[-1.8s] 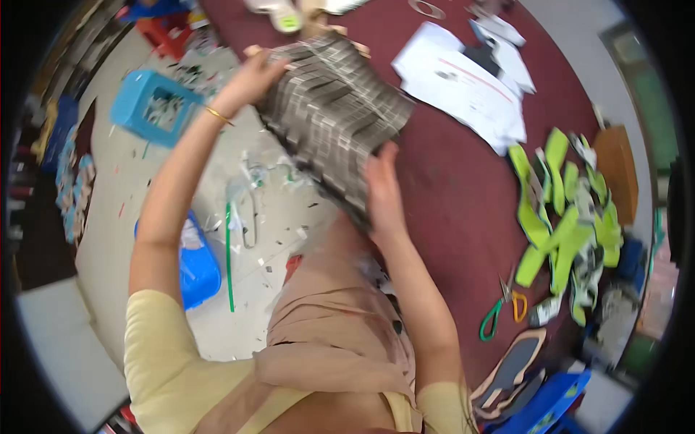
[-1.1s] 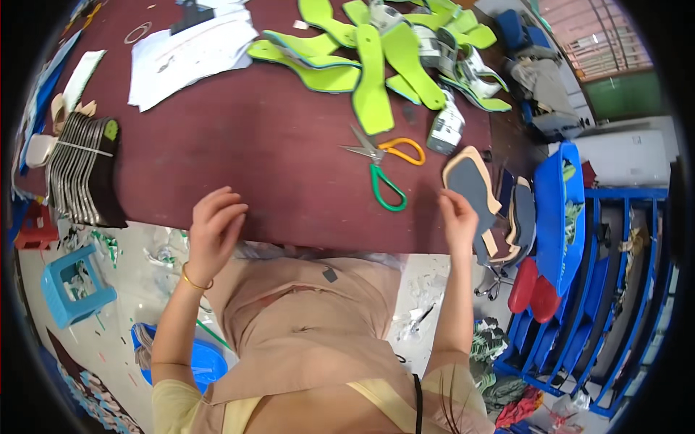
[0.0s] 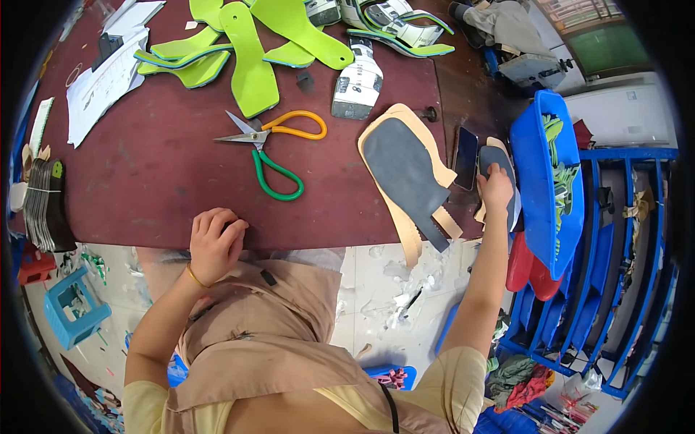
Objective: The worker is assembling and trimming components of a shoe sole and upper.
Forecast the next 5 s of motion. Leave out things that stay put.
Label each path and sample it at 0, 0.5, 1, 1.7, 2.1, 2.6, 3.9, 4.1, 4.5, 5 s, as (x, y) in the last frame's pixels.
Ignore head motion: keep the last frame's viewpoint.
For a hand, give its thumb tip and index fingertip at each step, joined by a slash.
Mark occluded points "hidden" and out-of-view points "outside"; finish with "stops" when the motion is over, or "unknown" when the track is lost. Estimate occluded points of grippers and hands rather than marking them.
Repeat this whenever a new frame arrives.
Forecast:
grey leather cover piece: (496, 168) (516, 170) (537, 202) (413, 173) (411, 174) (418, 199) (150, 232) (152, 221) (135, 221) (139, 214)
grey leather cover piece: (496, 168) (516, 170) (537, 204) (410, 175) (409, 190) hidden (393, 194) stops
shiny plastic backing film: hidden hidden hidden hidden (420, 157) (536, 403) hidden hidden hidden hidden
left hand: (238, 233)/(243, 224) (238, 233)/(243, 224) (240, 230)/(243, 224) (346, 208)/(351, 202) (397, 196)/(404, 183) (408, 208)/(416, 182) (157, 206)/(195, 195) (153, 205)/(191, 192) (142, 203)/(179, 182) (133, 202)/(166, 179)
right hand: (482, 174)/(491, 171) (520, 183)/(526, 179) (515, 221)/(528, 214) (399, 174)/(405, 175) (427, 177)/(428, 177) (538, 407)/(543, 399) (233, 244)/(246, 184) (218, 231)/(221, 219) (230, 210)/(222, 199) (204, 249)/(203, 235)

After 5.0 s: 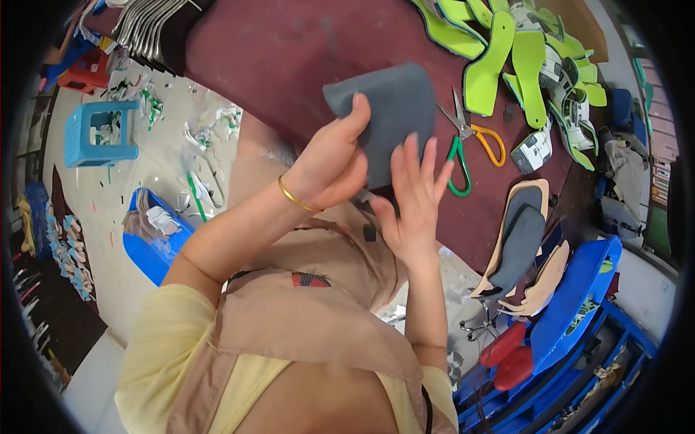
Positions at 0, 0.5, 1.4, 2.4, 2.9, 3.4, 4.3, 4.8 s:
grey leather cover piece: (391, 117) (387, 123) (339, 87) (332, 63) stops
green insole with white printed underside: (490, 65) (490, 65) (490, 65) (456, 155) (420, 177) (396, 206) (360, 209) (360, 204)
left hand: (356, 90)/(397, 99) (359, 107)/(400, 122) (321, 54)/(335, 59) (453, 80)/(479, 98) (433, 153)/(444, 135) (413, 185)/(426, 166) (374, 198)/(390, 181) (355, 193)/(383, 166)
right hand: (396, 189)/(400, 176) (409, 172)/(440, 153) (448, 239)/(449, 231) (432, 212)/(434, 194) (508, 174)/(514, 163) (513, 220)/(506, 224) (412, 234)/(426, 246) (471, 250)/(468, 262)

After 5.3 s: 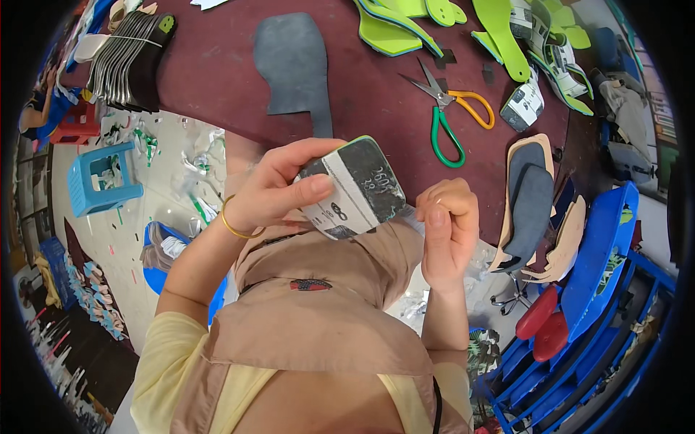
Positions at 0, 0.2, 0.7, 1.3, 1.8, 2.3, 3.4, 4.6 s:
grey leather cover piece: (292, 64) (292, 64) (292, 64) (292, 64) (292, 64) (292, 64) (292, 64) (307, 60)
green insole with white printed underside: (345, 192) (344, 187) (342, 185) (359, 191) (360, 186) (337, 153) (339, 119) (455, 176)
left hand: (323, 185)/(348, 149) (323, 178)/(345, 141) (326, 174)/(348, 139) (347, 185)/(369, 150) (353, 188)/(368, 153) (320, 109)/(340, 100) (316, 80)/(351, 82) (275, 40)/(256, 40)
right hand: (428, 208)/(430, 215) (418, 204)/(419, 202) (451, 181)/(448, 205) (418, 182)/(448, 168) (420, 189)/(438, 172) (410, 197)/(426, 175) (333, 214)/(345, 172) (404, 206)/(426, 155)

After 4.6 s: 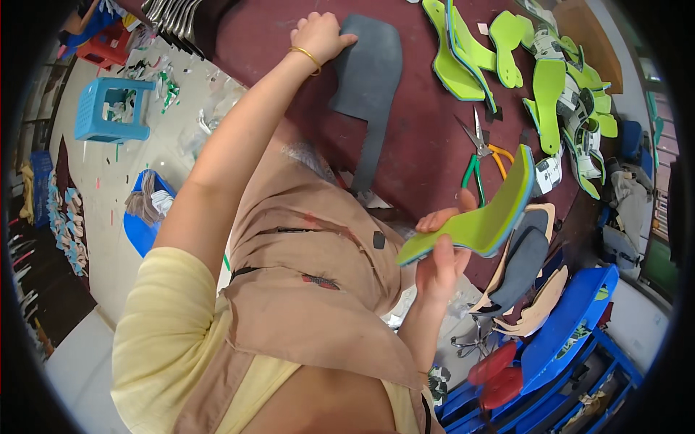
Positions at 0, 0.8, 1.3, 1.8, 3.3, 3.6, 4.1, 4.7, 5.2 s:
grey leather cover piece: (368, 67) (410, 167) (406, 160) (406, 161) (418, 133) (417, 144) (452, 167) (438, 162) (432, 147)
green insole with white printed underside: (483, 222) (449, 200) (444, 191) (444, 188) (448, 169) (443, 176) (446, 208) (442, 199) (443, 181)
left hand: (349, 38)/(329, 29) (414, 135)/(445, 147) (409, 136)/(445, 148) (419, 145)/(449, 154) (432, 171)/(438, 152) (436, 183)/(440, 153) (444, 215)/(445, 211) (431, 208)/(415, 202) (411, 167)/(386, 189)
right hand: (437, 236)/(463, 196) (403, 229)/(446, 211) (398, 217)/(439, 205) (395, 214)/(434, 202) (433, 205)/(446, 182) (439, 209)/(446, 182) (450, 220)/(438, 188) (453, 211)/(442, 183) (423, 210)/(436, 196)

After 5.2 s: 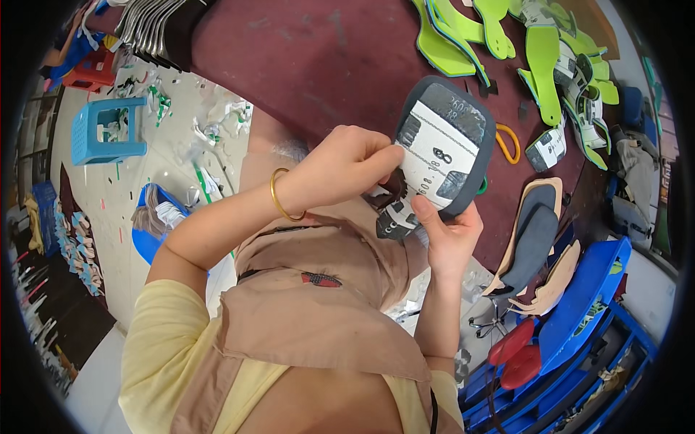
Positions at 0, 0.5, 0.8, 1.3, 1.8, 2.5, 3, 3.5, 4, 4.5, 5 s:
grey leather cover piece: (418, 130) (404, 157) (445, 155) (363, 119) (369, 120) (308, 52) (306, 43) (355, 127) (351, 177) (345, 192) (345, 197)
green insole with white printed underside: (437, 165) (433, 172) (430, 161) (380, 129) (378, 136) (337, 71) (353, 88) (339, 135) (347, 166) (349, 168) (327, 194)
scissors with green and orange handles: (501, 141) (501, 141) (501, 141) (501, 141) (501, 141) (501, 141) (501, 141) (501, 141) (501, 141) (501, 141) (474, 160)
left hand: (399, 154)/(376, 179) (394, 115)/(405, 148) (407, 114)/(399, 133) (406, 151)/(421, 123) (391, 158)/(422, 105) (371, 85)/(369, 78) (377, 101)/(372, 85) (371, 155)/(352, 127) (387, 149)/(380, 133) (392, 169)/(388, 151) (377, 105)/(377, 126)
right hand: (418, 197)/(431, 181) (420, 202)/(428, 179) (388, 198)/(409, 183) (393, 174)/(408, 141) (429, 139)/(396, 120) (393, 95)/(399, 82) (394, 107)/(406, 101) (467, 164)/(472, 156) (394, 164)/(393, 157) (390, 170)/(391, 167) (479, 185)/(497, 177)

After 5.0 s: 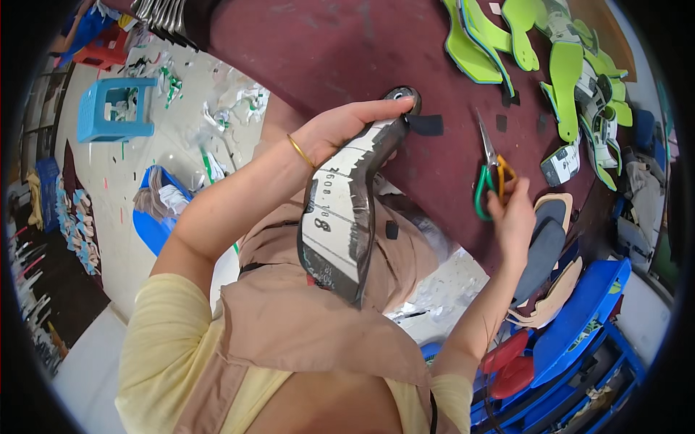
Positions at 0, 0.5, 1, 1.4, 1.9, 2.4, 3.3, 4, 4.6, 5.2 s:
grey leather cover piece: (364, 195) (340, 217) (371, 211) (405, 189) (404, 195) (370, 204) (399, 204) (423, 190) (414, 191) (397, 146)
green insole with white printed underside: (345, 190) (327, 206) (353, 211) (390, 181) (398, 184) (387, 193) (426, 190) (422, 179) (418, 181) (402, 146)
scissors with green and orange handles: (492, 168) (450, 214) (443, 189) (480, 134) stops
left hand: (405, 103)/(403, 125) (420, 108)/(426, 140) (412, 121)/(417, 146) (423, 113)/(425, 126) (429, 123)/(439, 144) (437, 123)/(436, 146) (431, 207)/(441, 165) (461, 136)/(458, 175) (440, 148)/(433, 176) (395, 144)/(389, 124)
right hand: (493, 194)/(512, 188) (408, 255)/(449, 171) (435, 191)/(451, 164) (486, 158)/(508, 147) (461, 161)/(459, 168) (419, 141)/(438, 172) (507, 153)/(483, 141) (521, 180)/(490, 116) (454, 174)/(449, 127) (463, 170)/(475, 124)

